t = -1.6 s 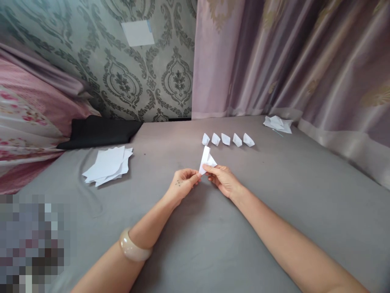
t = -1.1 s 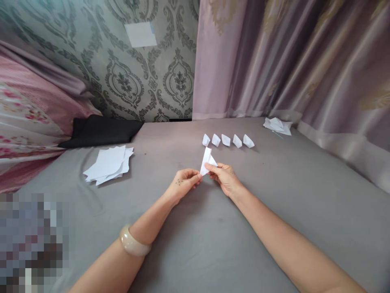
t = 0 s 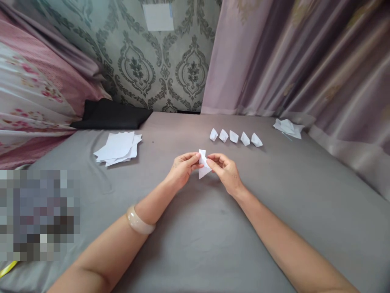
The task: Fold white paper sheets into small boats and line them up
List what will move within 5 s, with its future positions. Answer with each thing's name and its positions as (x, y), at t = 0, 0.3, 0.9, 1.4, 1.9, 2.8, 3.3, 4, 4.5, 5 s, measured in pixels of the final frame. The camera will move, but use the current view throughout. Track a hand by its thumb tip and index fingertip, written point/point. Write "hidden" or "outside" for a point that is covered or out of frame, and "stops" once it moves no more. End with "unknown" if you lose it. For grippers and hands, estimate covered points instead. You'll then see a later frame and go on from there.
folded white paper: (204, 164) (208, 166) (205, 165) (205, 165) (207, 168) (209, 169) (205, 168) (204, 171) (205, 174) (207, 175)
left hand: (202, 155)/(202, 156) (206, 158)/(207, 159) (205, 157)/(206, 157) (206, 157)/(207, 156) (209, 160)/(212, 157) (211, 161)/(213, 157) (205, 154)/(207, 155) (205, 154)/(207, 155) (207, 157)/(207, 158) (206, 159)/(205, 161)
right hand: (207, 161)/(207, 159) (211, 160)/(209, 158) (211, 164)/(204, 156) (211, 163)/(205, 153) (212, 159)/(208, 160) (211, 158)/(208, 161) (209, 161)/(206, 164) (202, 164)/(201, 167) (204, 161)/(206, 162) (208, 160)/(207, 160)

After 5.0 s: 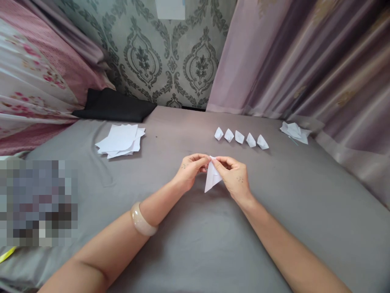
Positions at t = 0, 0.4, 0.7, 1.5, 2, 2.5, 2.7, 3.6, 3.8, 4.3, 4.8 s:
folded white paper: (212, 175) (210, 177) (209, 177) (212, 176) (211, 178) (211, 179) (210, 178) (221, 170) (222, 171) (222, 173) (218, 168)
left hand: (212, 159)/(211, 161) (210, 161)/(209, 162) (211, 160)/(210, 163) (213, 159)/(210, 162) (214, 161)/(210, 166) (212, 163)/(210, 166) (213, 161)/(210, 165) (219, 166)/(220, 169) (221, 169)/(220, 172) (222, 172)/(222, 172) (218, 170)/(217, 168)
right hand: (214, 160)/(213, 160) (214, 163)/(208, 162) (215, 167)/(207, 164) (213, 160)/(208, 166) (209, 164)/(209, 168) (209, 164)/(210, 168) (210, 165)/(209, 166) (225, 159)/(223, 163) (225, 159)/(223, 164) (227, 160)/(223, 167) (223, 159)/(220, 161)

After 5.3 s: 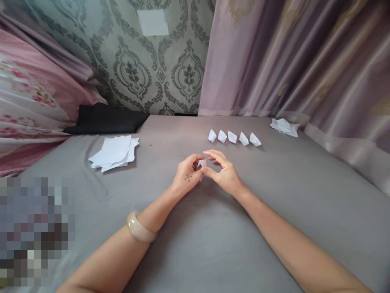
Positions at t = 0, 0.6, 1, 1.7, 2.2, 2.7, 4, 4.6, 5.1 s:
folded white paper: (202, 165) (200, 165) (201, 166) (207, 172) (210, 177) (203, 171) (208, 168) (205, 168) (207, 174)
left hand: (202, 170)/(205, 162) (198, 167)/(202, 156) (199, 167)/(205, 157) (208, 170)/(207, 155) (212, 169)/(213, 171) (208, 163)/(206, 165) (208, 166)/(205, 169) (206, 165)/(203, 170) (203, 171)/(200, 176)
right hand: (203, 168)/(203, 158) (208, 171)/(206, 173) (208, 171)/(207, 170) (211, 161)/(210, 163) (210, 163)/(210, 167) (207, 166)/(204, 168) (204, 174)/(205, 173) (206, 169)/(205, 173) (211, 171)/(212, 176)

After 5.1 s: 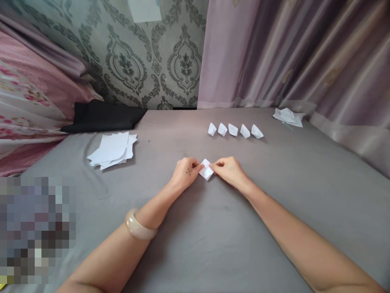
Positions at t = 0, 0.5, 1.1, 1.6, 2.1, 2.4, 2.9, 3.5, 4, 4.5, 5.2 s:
folded white paper: (207, 169) (205, 172) (207, 171) (206, 171) (206, 170) (206, 170) (207, 170) (205, 171) (206, 171) (206, 169) (212, 159)
left hand: (202, 166)/(200, 171) (200, 167)/(204, 169) (200, 172)/(201, 175) (197, 168)/(198, 172) (197, 167)/(196, 171) (197, 167)/(196, 169) (201, 176)/(204, 175) (193, 180)/(195, 183) (199, 170)/(197, 170) (202, 168)/(199, 169) (208, 166)/(206, 165)
right hand: (211, 166)/(212, 171) (214, 170)/(204, 171) (214, 174)/(208, 175) (215, 168)/(212, 172) (215, 167)/(215, 172) (214, 167)/(215, 172) (218, 175)/(205, 170) (212, 178)/(212, 176) (212, 167)/(210, 164) (212, 168)/(203, 159) (213, 167)/(211, 165)

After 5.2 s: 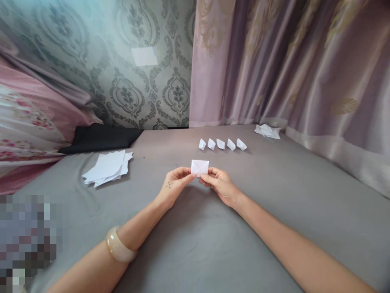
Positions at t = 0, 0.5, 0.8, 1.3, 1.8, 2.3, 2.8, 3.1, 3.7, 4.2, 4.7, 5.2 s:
folded white paper: (200, 168) (200, 175) (199, 180) (199, 180) (198, 180) (198, 177) (197, 179) (197, 179) (199, 181) (202, 182) (210, 161) (210, 170)
left hand: (196, 174)/(195, 174) (192, 179)/(194, 179) (193, 184)/(193, 188) (192, 181)/(192, 184) (192, 181)/(191, 184) (194, 187)/(196, 189) (187, 193)/(187, 196) (193, 184)/(188, 193) (197, 182)/(194, 182) (202, 185)/(198, 182) (211, 166)/(208, 166) (212, 171)/(210, 173)
right hand: (201, 175)/(200, 174) (208, 176)/(202, 177) (207, 183)/(204, 187) (205, 180)/(205, 184) (205, 179)/(208, 185) (204, 183)/(196, 181) (210, 187)/(200, 181) (203, 183)/(206, 188) (203, 181)/(201, 180) (204, 183)/(202, 182) (218, 163)/(216, 157) (210, 170)/(208, 174)

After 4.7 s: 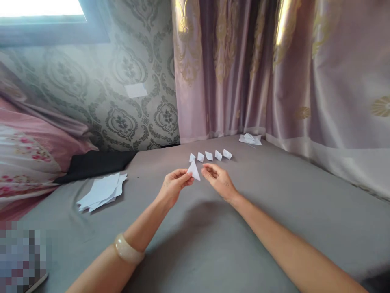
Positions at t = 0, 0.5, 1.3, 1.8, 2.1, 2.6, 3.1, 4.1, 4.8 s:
folded white paper: (194, 171) (196, 180) (191, 178) (192, 178) (192, 178) (197, 181) (197, 189) (195, 181) (195, 189)
left hand: (194, 175)/(193, 176) (196, 180)/(196, 182) (189, 177)/(190, 182) (190, 179)/(190, 182) (190, 180)/(191, 183) (194, 179)/(199, 184) (195, 189)/(196, 196) (194, 183)/(194, 177) (195, 180)/(195, 186)
right hand: (201, 172)/(201, 167) (196, 180)/(195, 184) (194, 183)/(197, 185) (196, 184)/(194, 181) (194, 183)/(195, 183) (198, 181)/(198, 185) (200, 189)/(200, 194) (196, 182)/(196, 179) (193, 184)/(194, 189)

